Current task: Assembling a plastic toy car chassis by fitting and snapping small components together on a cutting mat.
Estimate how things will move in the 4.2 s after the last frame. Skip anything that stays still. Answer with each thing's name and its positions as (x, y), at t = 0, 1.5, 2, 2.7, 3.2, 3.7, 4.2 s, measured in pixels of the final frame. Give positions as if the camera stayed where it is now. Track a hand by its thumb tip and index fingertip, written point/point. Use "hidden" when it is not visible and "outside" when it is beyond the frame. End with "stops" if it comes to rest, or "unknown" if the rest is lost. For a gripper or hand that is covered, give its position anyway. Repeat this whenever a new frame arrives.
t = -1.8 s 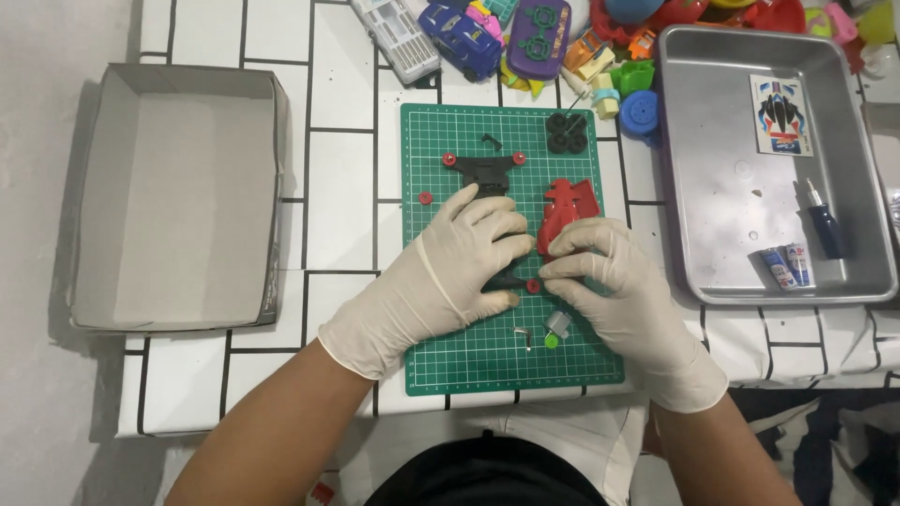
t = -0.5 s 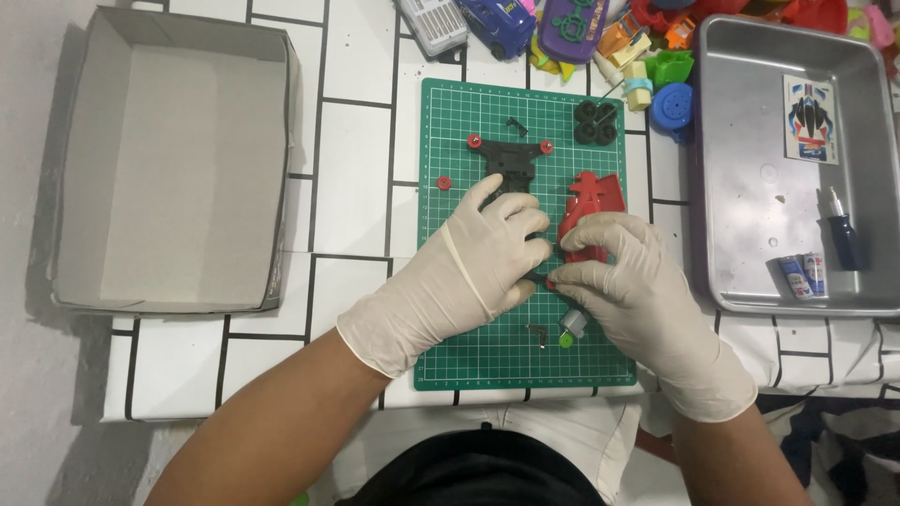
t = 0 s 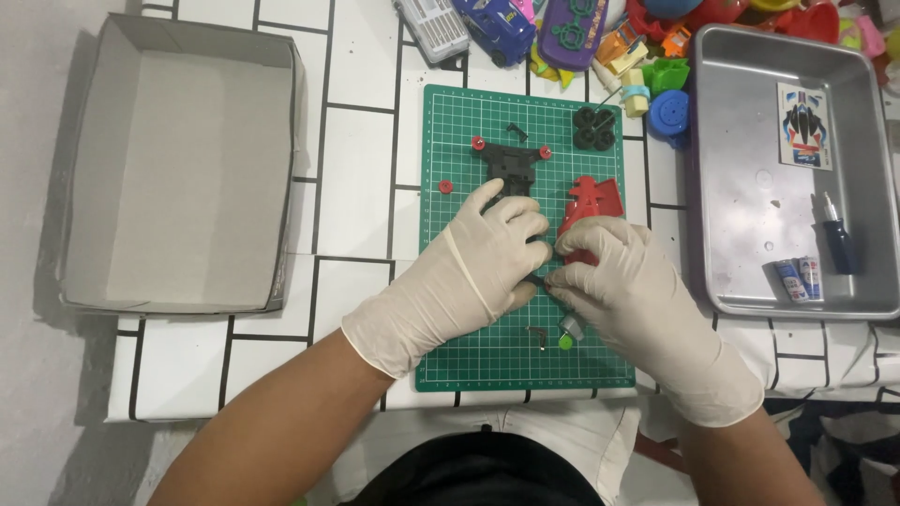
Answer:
left hand: (531, 282)/(533, 262) (529, 288)/(528, 263) (529, 289)/(531, 262) (525, 291)/(529, 263) (533, 293)/(544, 258) (455, 178)/(445, 169) (456, 192)/(453, 184)
right hand: (558, 282)/(559, 284) (561, 295)/(571, 284) (553, 289)/(558, 281) (554, 279)/(568, 282) (557, 293)/(559, 263) (629, 155)/(626, 130) (604, 171)/(623, 145)

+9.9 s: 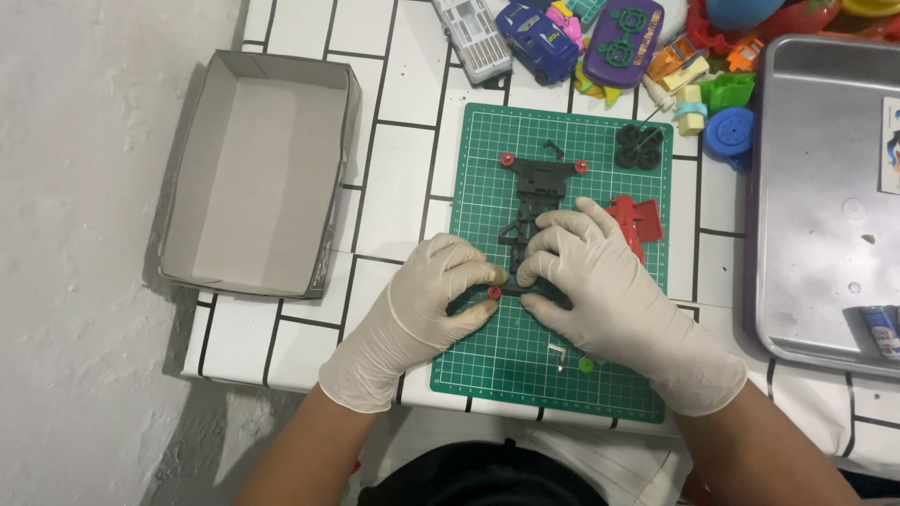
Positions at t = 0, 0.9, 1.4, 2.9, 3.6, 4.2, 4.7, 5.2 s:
left hand: (496, 297)/(502, 281) (549, 146)/(551, 131) (548, 177)/(552, 157) (537, 188)/(550, 165) (539, 189)/(544, 176) (540, 188)/(544, 175) (543, 185)/(551, 173) (533, 157)/(544, 144)
right hand: (520, 302)/(524, 281) (622, 200)/(627, 197) (668, 216)/(658, 162) (612, 206)/(594, 193) (579, 230)/(547, 209) (576, 236)/(545, 205) (605, 214)/(572, 201) (631, 191)/(614, 149)

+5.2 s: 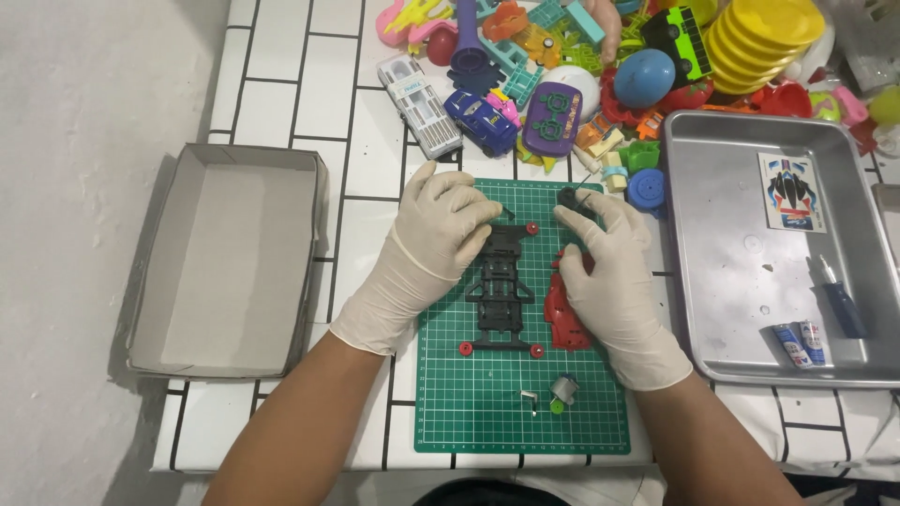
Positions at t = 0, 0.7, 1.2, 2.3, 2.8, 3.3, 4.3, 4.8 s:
black wheel with metal axle: hidden hidden hidden (585, 235) (577, 240) (583, 236) (560, 245) (556, 246)
left hand: (489, 224)/(497, 212) (540, 273)/(527, 230) (554, 272)/(537, 251) (512, 288)/(507, 213) (505, 284)/(512, 212) (504, 279)/(517, 203) (512, 281)/(528, 199) (517, 284)/(530, 200)
right hand: (576, 247)/(557, 213) (560, 269)/(531, 245) (539, 269)/(547, 250) (584, 247)/(585, 217) (576, 249)/(572, 222) (577, 247)/(575, 224) (555, 256)/(553, 230) (550, 257)/(550, 233)

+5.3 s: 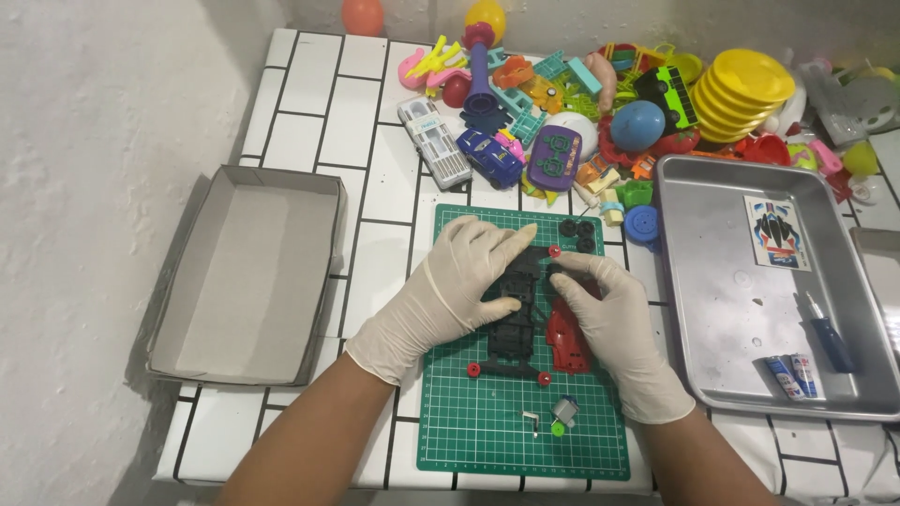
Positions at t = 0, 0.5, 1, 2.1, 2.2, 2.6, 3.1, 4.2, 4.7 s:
black toy car chassis: (513, 309) (516, 309) (544, 304) (692, 253) (690, 251) (684, 253) (628, 271) (546, 295) (548, 290)
small red roller: (474, 370) (476, 372) (506, 378) (622, 293) (621, 294) (619, 297) (578, 327) (501, 354) (503, 344)
black wheel with metal axle: (555, 273) (550, 271) (575, 262) (753, 241) (751, 240) (747, 241) (682, 242) (585, 265) (584, 266)
black toy wheel: (586, 245) (586, 245) hidden hidden hidden hidden (529, 242) (511, 251) (510, 255)
left hand: (520, 307)/(534, 228) (522, 305)/(534, 224) (551, 301)/(576, 218) (581, 265)/(589, 247) (580, 259)/(584, 248) (578, 252)/(580, 251) (531, 250)/(545, 230) (519, 262)/(512, 234) (519, 267)/(511, 240)
right hand: (549, 279)/(555, 259) (544, 278)/(551, 270) (557, 272)/(574, 263) (731, 231)/(751, 238) (723, 230)/(743, 237) (720, 230)/(740, 237) (657, 242)/(678, 245) (566, 278)/(586, 271) (566, 279)/(586, 273)

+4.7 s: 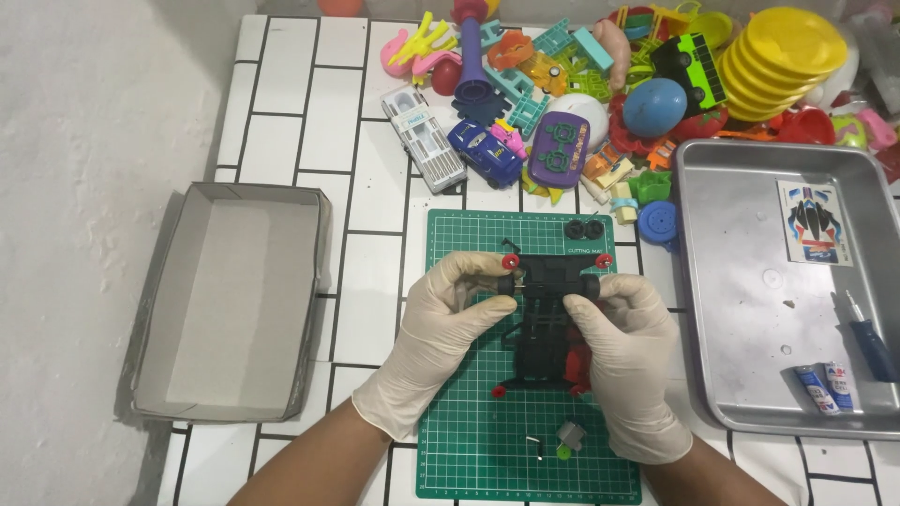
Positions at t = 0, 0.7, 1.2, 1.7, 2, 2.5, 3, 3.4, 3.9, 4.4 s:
small red roller: (498, 391) (510, 390) (511, 398) (510, 399) (505, 396) (501, 396) (505, 408) (503, 407) (501, 397) (499, 385)
left hand: (514, 302)/(506, 269) (521, 307)/(513, 276) (524, 307)/(515, 276) (525, 308)/(514, 275) (523, 302)/(513, 274) (520, 305)/(504, 281) (519, 309)/(507, 290) (519, 309)/(501, 290) (522, 305)/(498, 287) (536, 315)/(519, 254)

